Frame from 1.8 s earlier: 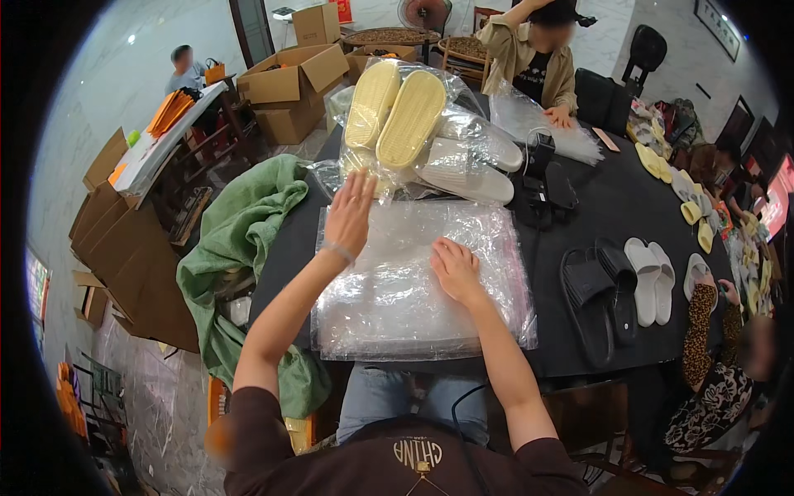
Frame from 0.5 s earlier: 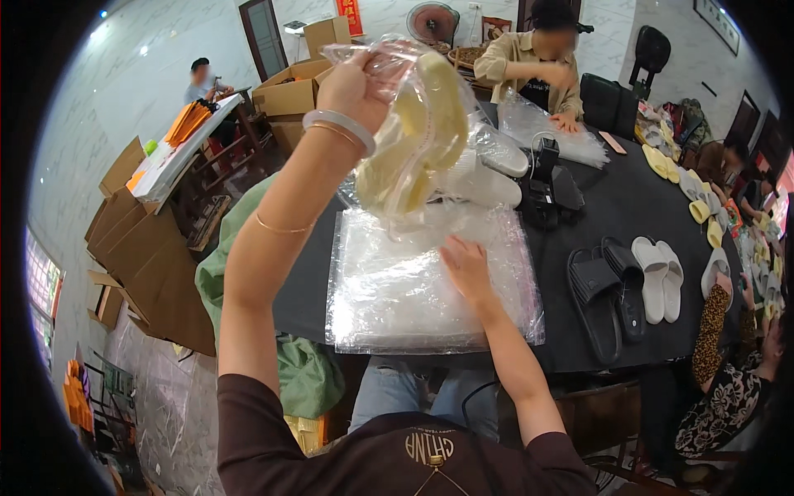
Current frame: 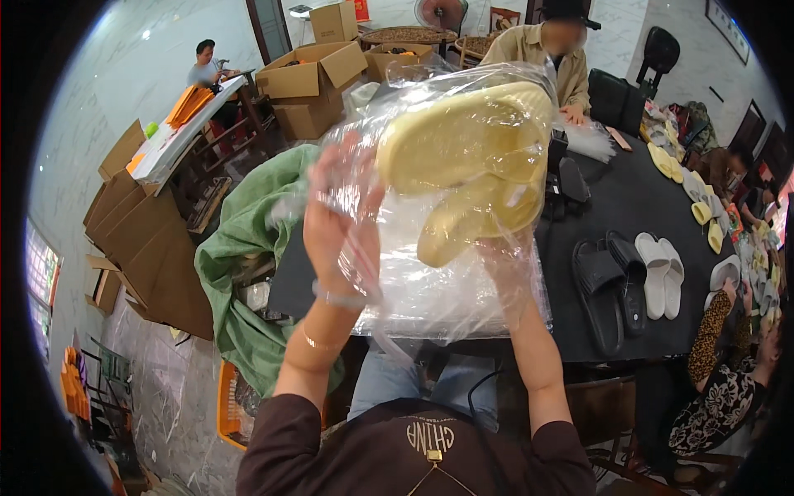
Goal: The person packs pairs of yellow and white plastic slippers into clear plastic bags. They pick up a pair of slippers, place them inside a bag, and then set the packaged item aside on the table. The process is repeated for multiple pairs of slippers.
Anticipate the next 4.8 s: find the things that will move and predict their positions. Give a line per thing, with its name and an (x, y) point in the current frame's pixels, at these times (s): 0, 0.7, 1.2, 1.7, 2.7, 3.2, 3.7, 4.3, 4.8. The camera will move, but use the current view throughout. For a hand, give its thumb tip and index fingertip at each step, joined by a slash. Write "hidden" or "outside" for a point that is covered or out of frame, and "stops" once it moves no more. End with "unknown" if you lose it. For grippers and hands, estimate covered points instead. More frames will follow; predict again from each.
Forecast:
pair of yellow slippers: (471, 167) (427, 250) (419, 258) (412, 253) (418, 252) (418, 253) (554, 220) (452, 195) (397, 271)
clear plastic bag: (434, 192) (420, 262) (413, 276) (420, 262) (421, 262) (424, 260) stops
left hand: (351, 177)/(352, 150) (447, 391)/(458, 363) (304, 255)/(301, 246) (309, 236)/(319, 242) (340, 311)/(345, 294) (353, 284)/(351, 258) (359, 290)/(352, 263) (351, 302)/(345, 277) (347, 309)/(347, 281)
right hand: (528, 205)/(498, 186) (450, 146)/(443, 160) (501, 323)/(500, 333) (490, 234)/(479, 239) (463, 265)/(460, 253) (422, 258)/(412, 237) (549, 220)/(548, 205) (477, 177)/(472, 151) (394, 263)/(406, 245)

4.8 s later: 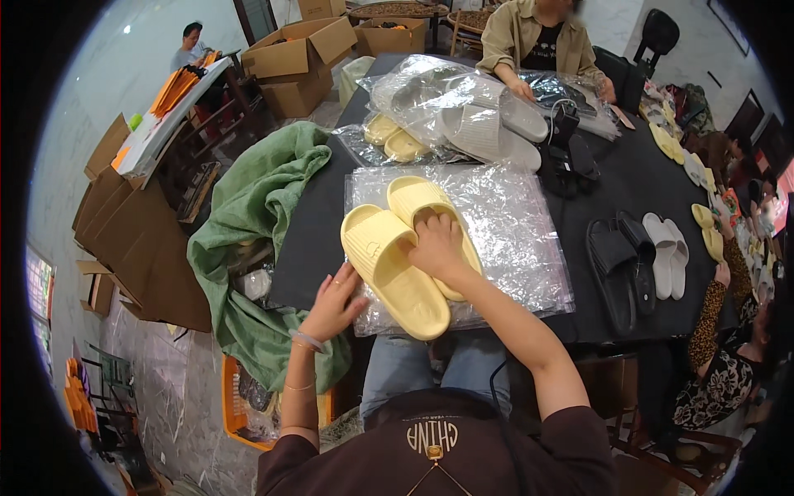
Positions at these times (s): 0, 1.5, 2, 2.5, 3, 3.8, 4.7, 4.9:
pair of yellow slippers: (409, 252) (486, 251) (497, 250) (490, 245) (493, 235) (498, 219) (486, 245) (439, 249)
right hand: (408, 244)/(419, 224) (486, 237)/(501, 223) (497, 234)/(513, 218) (498, 247)/(507, 243) (285, 301)/(272, 281) (356, 321)/(352, 306) (491, 227)/(497, 224) (438, 231)/(446, 228)

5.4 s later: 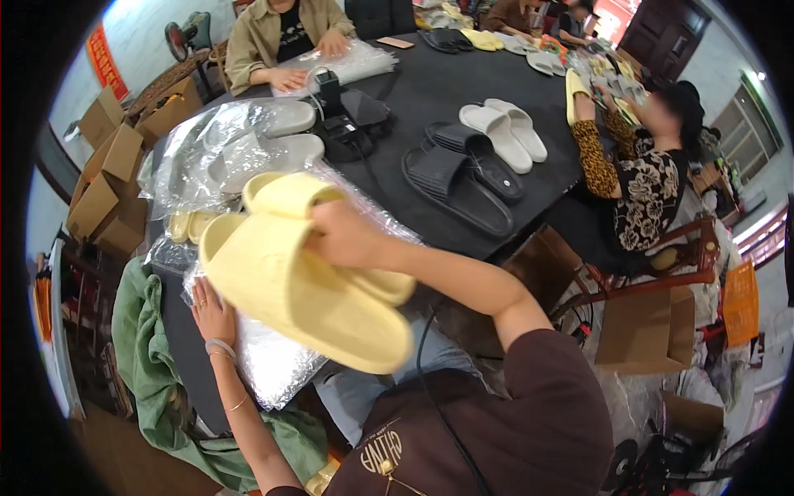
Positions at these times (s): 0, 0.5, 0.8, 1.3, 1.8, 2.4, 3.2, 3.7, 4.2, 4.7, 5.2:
pair of yellow slippers: (304, 270) (452, 242) (447, 211) (448, 172) (436, 182) stops
pair of white slippers: (264, 145) (264, 145) (264, 145) (264, 145) (271, 142) (247, 136) (292, 148) (324, 232) (346, 182) (223, 210) (257, 308)
clear plastic bag: (236, 151) (236, 151) (236, 151) (236, 151) (239, 149) (228, 147) (259, 149) (273, 290) (250, 309) (240, 301) (240, 301)
left hand: (224, 293)/(203, 278) (228, 292)/(205, 278) (229, 292)/(206, 280) (231, 290)/(206, 279) (233, 287)/(209, 275) (233, 288)/(210, 278) (217, 285)/(206, 276) (191, 316)/(186, 305) (261, 332)/(236, 315) (228, 322)/(206, 311) (258, 336)/(239, 316)
right hand: (301, 240)/(295, 230) (457, 222)/(448, 213) (454, 192)/(451, 179) (460, 141)/(460, 127) (314, 135)/(310, 116) (259, 123)/(256, 114) (305, 123)/(299, 124) (321, 223)/(314, 222) (349, 179)/(342, 168) (239, 156)/(235, 153) (239, 310)/(239, 292)

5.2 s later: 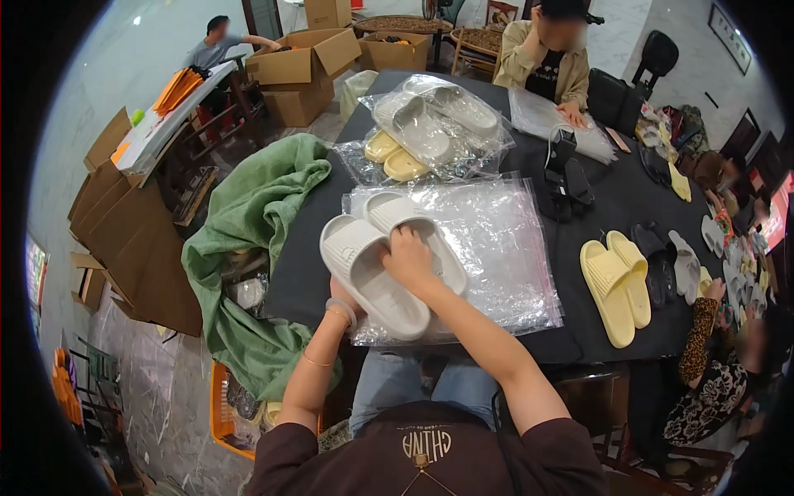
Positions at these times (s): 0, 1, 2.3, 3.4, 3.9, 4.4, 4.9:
pair of white slippers: (392, 260) (487, 245) (443, 283) (489, 277) (427, 263) (480, 244) (483, 245)
right hand: (383, 250)/(393, 237) (484, 233)/(496, 226) (442, 286)/(448, 273) (490, 269)/(502, 262) (444, 256)/(448, 248) (480, 233)/(488, 228) (480, 233)/(490, 228)

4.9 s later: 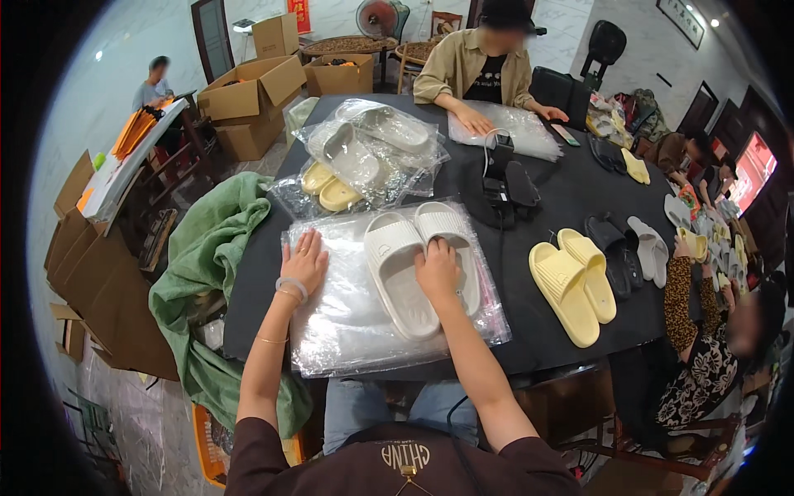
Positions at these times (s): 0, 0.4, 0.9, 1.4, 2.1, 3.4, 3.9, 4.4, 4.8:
pair of white slippers: (422, 267) (420, 266) (426, 266) (426, 266) (404, 287) stops
left hand: (323, 255)/(312, 235) (319, 253)/(292, 235) (319, 249)/(294, 220) (329, 306)/(314, 279) (323, 311)/(311, 288) (529, 439)/(522, 429) stops
right hand: (419, 254)/(430, 247) (421, 254)/(432, 249) (428, 246)/(436, 242) (426, 249)/(434, 245) (395, 280)/(403, 270) (400, 277)/(410, 267) stops

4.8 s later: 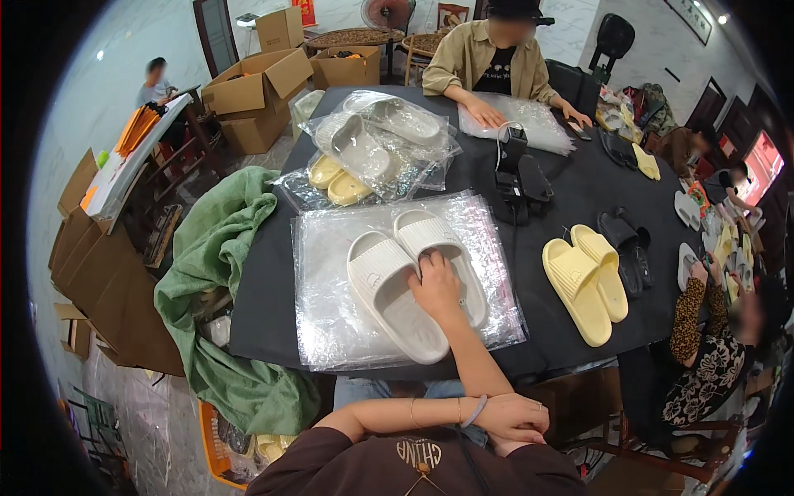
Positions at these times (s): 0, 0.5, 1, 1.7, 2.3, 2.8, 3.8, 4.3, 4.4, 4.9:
pair of white slippers: (416, 280) (416, 280) (416, 280) (415, 282) (404, 293) (494, 292) (588, 262) (592, 271) stops
left hand: (540, 441)/(529, 429) (539, 442)/(533, 429) (535, 442)/(531, 434) (332, 311)/(317, 287) (331, 314)/(317, 292) (341, 314)/(319, 287) (340, 315)/(318, 290) (348, 313)/(322, 288) (350, 312)/(324, 287) (312, 325)/(303, 310)
right hand: (411, 274)/(420, 263) (410, 273)/(419, 262) (411, 274)/(419, 261) (411, 274)/(419, 262) (400, 291)/(404, 279) (510, 279)/(510, 268) (601, 263)/(606, 255) (396, 265)/(385, 259) (371, 268)/(364, 264) (375, 260)/(368, 256)

